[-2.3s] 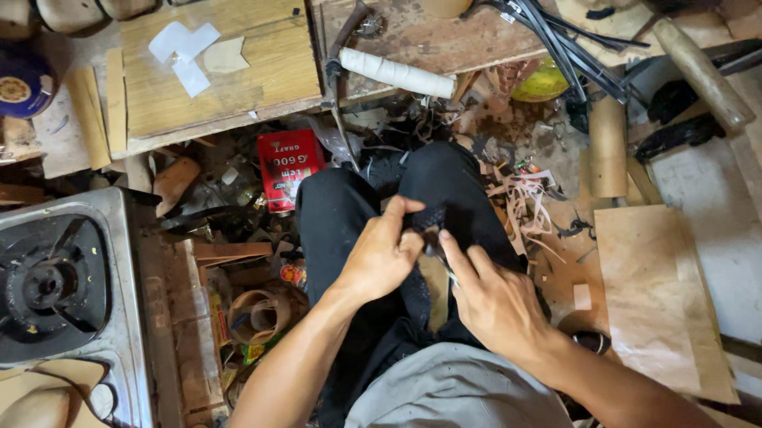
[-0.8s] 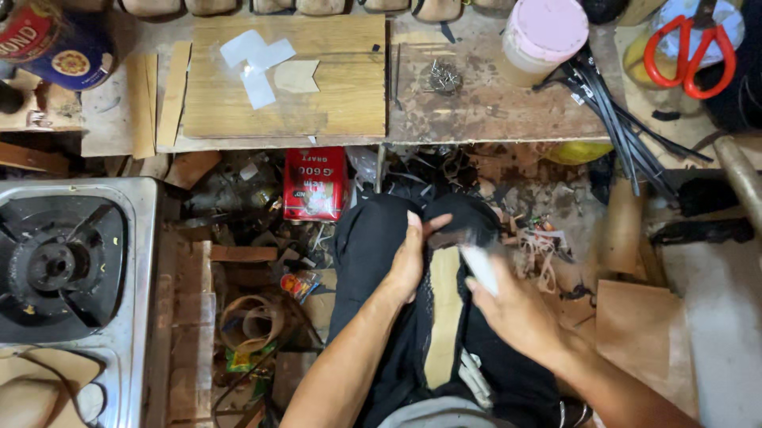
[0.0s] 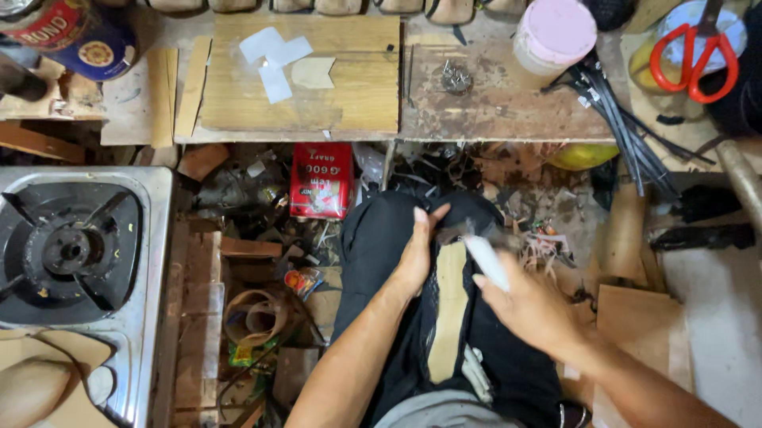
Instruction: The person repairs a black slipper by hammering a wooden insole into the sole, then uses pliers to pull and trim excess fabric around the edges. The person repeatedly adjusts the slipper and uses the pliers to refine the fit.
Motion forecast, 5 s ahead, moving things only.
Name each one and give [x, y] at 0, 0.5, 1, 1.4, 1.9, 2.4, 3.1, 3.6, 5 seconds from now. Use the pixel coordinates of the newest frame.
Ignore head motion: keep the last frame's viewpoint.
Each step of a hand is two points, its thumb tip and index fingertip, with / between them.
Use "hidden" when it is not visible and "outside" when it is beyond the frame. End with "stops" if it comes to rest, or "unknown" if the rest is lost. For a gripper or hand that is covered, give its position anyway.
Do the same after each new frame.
black slipper on a wooden last: [449, 307] [448, 306] [446, 302] [435, 305] [429, 308] [444, 310] [451, 312] [487, 311] [422, 259]
hammer with white-wrapped handle: [486, 259] [571, 301] [547, 178] [545, 120] [553, 135] stops
pliers with white-taped handles: [475, 370] [475, 370] [475, 370] [475, 370] [490, 349] [592, 339] [666, 359] [555, 359] [452, 292]
left hand: [416, 209]/[451, 203] [412, 212]/[447, 207] [415, 210]/[454, 210] [436, 242]/[427, 226] [425, 264]/[419, 220] [449, 284]/[443, 250] [457, 291]/[446, 250] [492, 324]/[480, 273] [416, 248]/[419, 228]
right hand: [487, 291]/[494, 258] [512, 314]/[513, 301] [540, 197]/[552, 160] [531, 176]/[538, 141] [478, 348]/[475, 318] [592, 358]/[565, 324] [609, 376]/[570, 293] [531, 354]/[510, 342] [454, 289]/[446, 245]

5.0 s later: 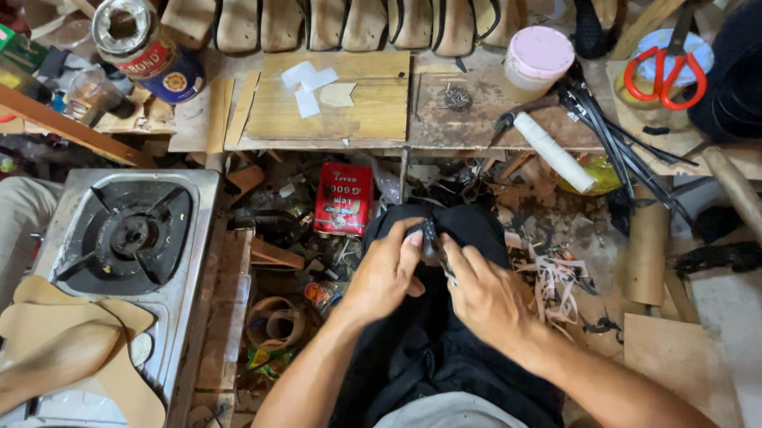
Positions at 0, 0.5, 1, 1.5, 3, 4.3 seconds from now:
black slipper on a wooden last: [425, 250] [448, 269] [437, 268] [434, 276] [440, 279] [430, 275]
pliers with white-taped handles: [443, 259] [481, 278] [457, 278] [453, 289] [452, 323] [442, 324]
left hand: [419, 237]/[424, 224] [445, 270]/[438, 235] [430, 255]/[430, 230] [428, 262]/[426, 239] [429, 299]/[427, 273] [413, 299]/[407, 284]
right hand: [456, 282]/[448, 240] [496, 300]/[467, 260] [465, 296]/[455, 249] [463, 306]/[453, 259] [455, 336]/[454, 295] [438, 330]/[447, 328]

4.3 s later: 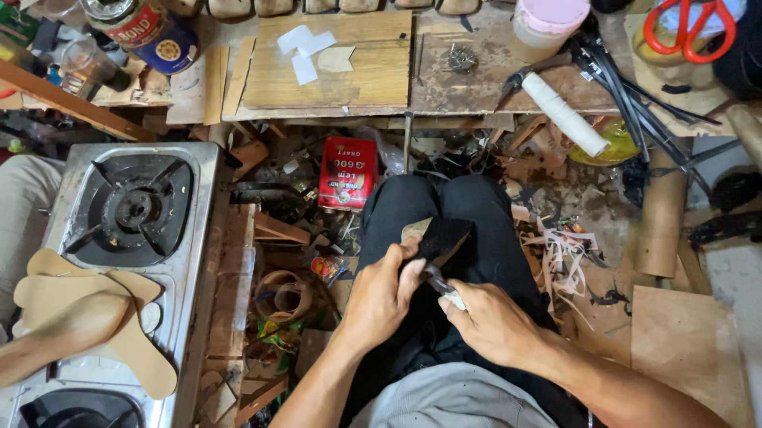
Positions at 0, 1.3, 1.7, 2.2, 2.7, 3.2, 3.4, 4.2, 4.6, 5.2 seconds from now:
black slipper on a wooden last: [433, 244] [451, 258] [454, 255] [456, 259] [457, 260] [458, 263] [458, 263] [457, 261] [456, 260] [451, 254]
hammer with white-wrapped handle: [554, 106] [545, 93] [624, 128] [698, 293] [602, 234] [504, 207] [663, 215] [576, 226] [548, 234] [542, 99]
pliers with white-taped handles: [445, 291] [454, 321] stops
left hand: [417, 267]/[410, 253] [449, 197]/[439, 194] [468, 194]/[469, 194] [440, 179]/[470, 197] [444, 178]/[472, 196] [445, 176]/[472, 195] [442, 180]/[473, 200] [440, 178]/[472, 198] [439, 175]/[472, 195] [431, 169]/[463, 177]
right hand: [442, 297]/[451, 296] [531, 132]/[548, 105] [588, 156]/[612, 136] [545, 278]/[545, 262] [506, 242]/[514, 235] [512, 231]/[517, 222] [569, 238]/[574, 211] [515, 230]/[516, 227] [516, 243]/[519, 234] [537, 130]/[549, 101]

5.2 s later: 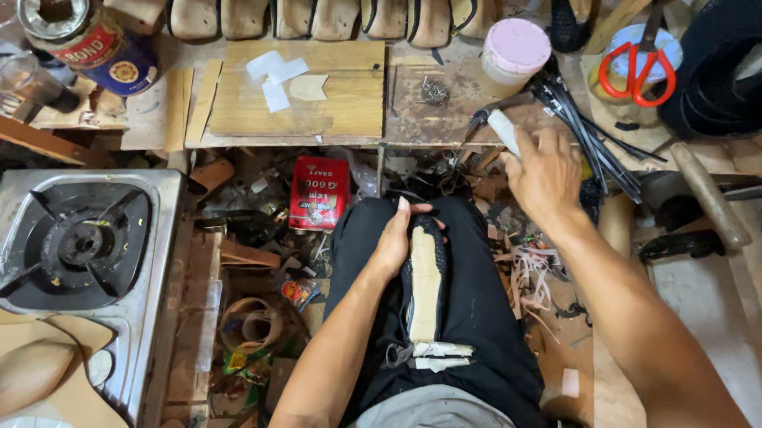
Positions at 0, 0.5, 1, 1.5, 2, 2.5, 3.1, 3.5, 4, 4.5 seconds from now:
black slipper on a wooden last: [424, 281] [405, 288] [456, 299] [438, 308] [436, 338] [446, 340] [447, 326] stops
pliers with white-taped handles: [431, 355] [448, 374] [471, 379] [509, 388] stops
left hand: [403, 196]/[434, 203] [371, 229]/[395, 231] [391, 203]/[428, 194] [395, 212]/[436, 227] [399, 237]/[429, 250] [436, 399]/[447, 292] [461, 332]/[456, 256] [463, 316]/[461, 255] [469, 310]/[470, 265] [443, 310]/[452, 250]
right hand: [504, 161]/[515, 135] [462, 381]/[454, 367] [484, 352]/[475, 308] [442, 376]/[467, 329] [461, 405]/[479, 369] [450, 371]/[462, 295] [476, 299]/[475, 279] [481, 294]/[478, 276] [483, 287]/[484, 281] [460, 295]/[466, 266]

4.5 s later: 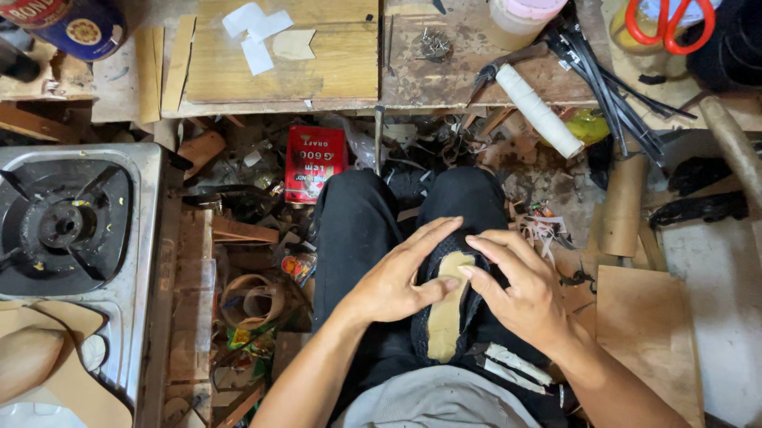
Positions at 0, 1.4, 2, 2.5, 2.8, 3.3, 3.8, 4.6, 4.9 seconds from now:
black slipper on a wooden last: [448, 303] [445, 236] [434, 230] [441, 223] [448, 219] [454, 217] [455, 218] [433, 222] [431, 225]
pliers with white-taped handles: [510, 366] [487, 317] [437, 282] [439, 271] [454, 263] [472, 253] [475, 253] [482, 258] [464, 265]
left hand: [447, 285]/[456, 221] [419, 246]/[417, 227] [400, 265]/[401, 234] [419, 250]/[425, 225] [431, 248]/[436, 220] [442, 239]/[447, 209] [441, 240]/[445, 206] [406, 244]/[411, 216] [405, 261]/[408, 211]
right hand: [465, 269]/[471, 238] [478, 332]/[472, 300] [435, 296]/[422, 277] [451, 288]/[443, 251] [464, 280]/[456, 248] [477, 269]/[472, 240] [476, 265]/[472, 240] [463, 259]/[467, 250] [448, 261]/[456, 257]

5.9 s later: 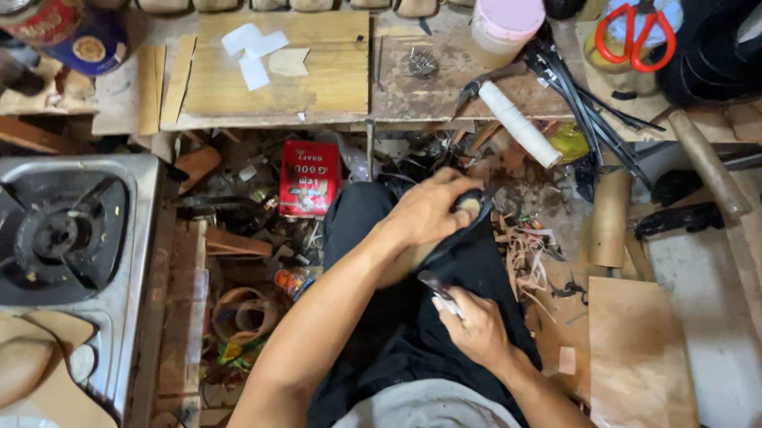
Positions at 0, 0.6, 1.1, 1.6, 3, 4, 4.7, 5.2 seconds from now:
black slipper on a wooden last: [438, 240] [444, 273] [459, 268] [440, 271] [409, 236] [421, 225] [417, 228] [403, 226]
pliers with white-taped handles: [444, 297] [484, 293] [525, 297] [468, 280] [414, 283] [427, 257] [464, 241] [445, 227]
left hand: [467, 216]/[477, 183] [451, 272]/[455, 222] [467, 281]/[470, 232] [448, 265]/[449, 218] [370, 272]/[362, 251] [391, 246]/[404, 209] [394, 237]/[405, 204] [381, 265]/[362, 216]
right hand: [441, 304]/[444, 294] [492, 306]/[471, 293] [515, 305]/[511, 315] [461, 286]/[458, 278] [419, 297]/[417, 271] [430, 268]/[436, 264] [450, 244]/[455, 249] [441, 233]/[449, 239]

